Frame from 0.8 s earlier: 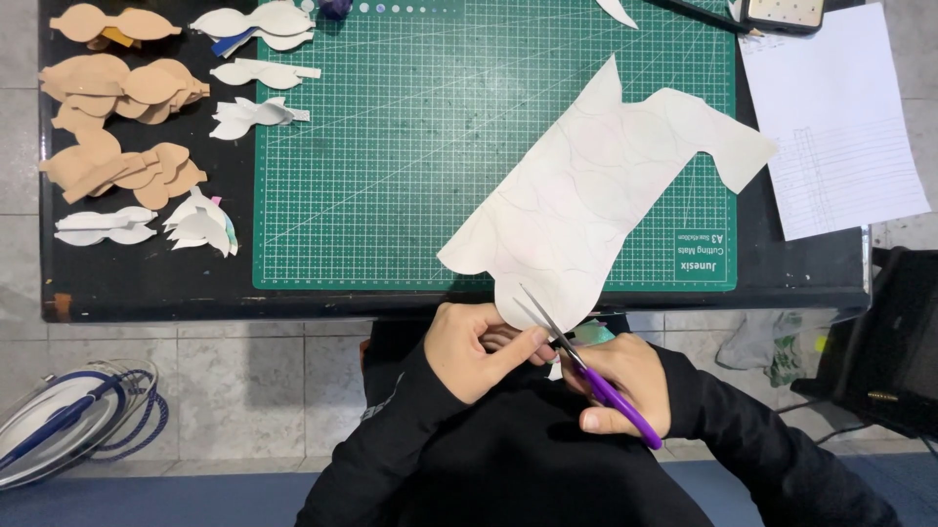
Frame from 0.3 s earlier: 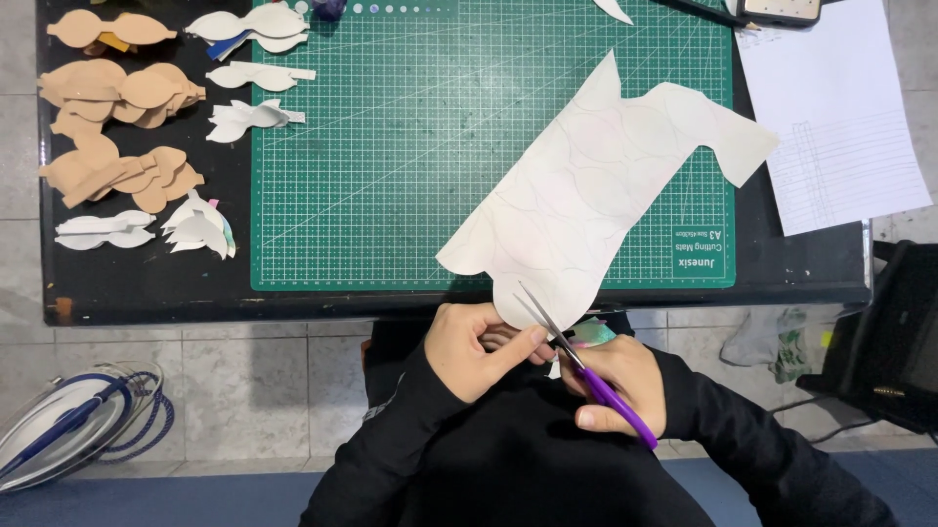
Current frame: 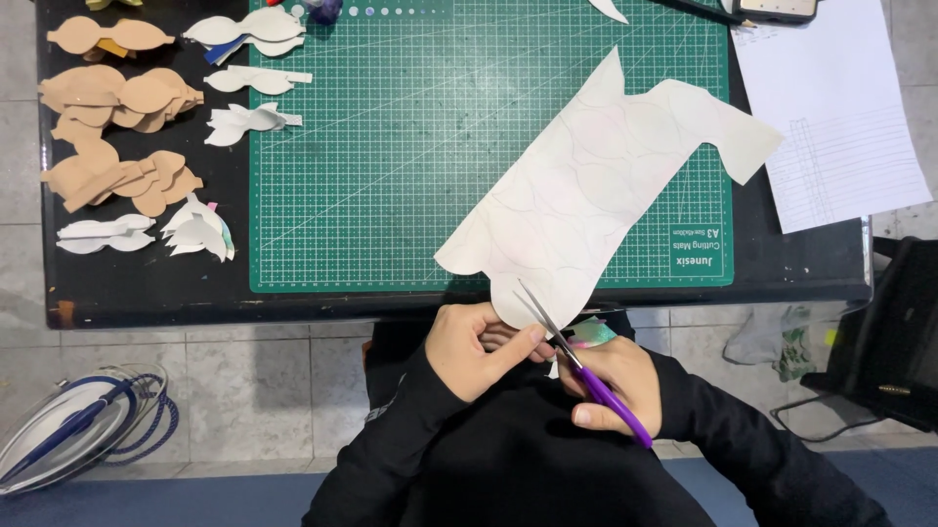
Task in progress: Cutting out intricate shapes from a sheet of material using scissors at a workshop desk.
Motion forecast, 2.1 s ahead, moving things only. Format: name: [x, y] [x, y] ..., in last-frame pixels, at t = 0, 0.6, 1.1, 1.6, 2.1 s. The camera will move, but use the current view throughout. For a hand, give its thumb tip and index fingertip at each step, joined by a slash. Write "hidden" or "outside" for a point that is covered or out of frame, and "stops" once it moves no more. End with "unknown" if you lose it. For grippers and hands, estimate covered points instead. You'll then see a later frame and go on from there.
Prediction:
purple-handled scissors: [583, 370] [569, 376] stops
white sheet with traced shapes: [588, 190] [574, 179] [570, 180] [570, 182] [572, 187]
left hand: [545, 329]/[548, 336] [538, 328]/[542, 340] [540, 330]/[543, 347] [540, 332]/[539, 355] [533, 331]/[536, 343]
right hand: [570, 415]/[589, 395] [555, 411]/[552, 408] stops

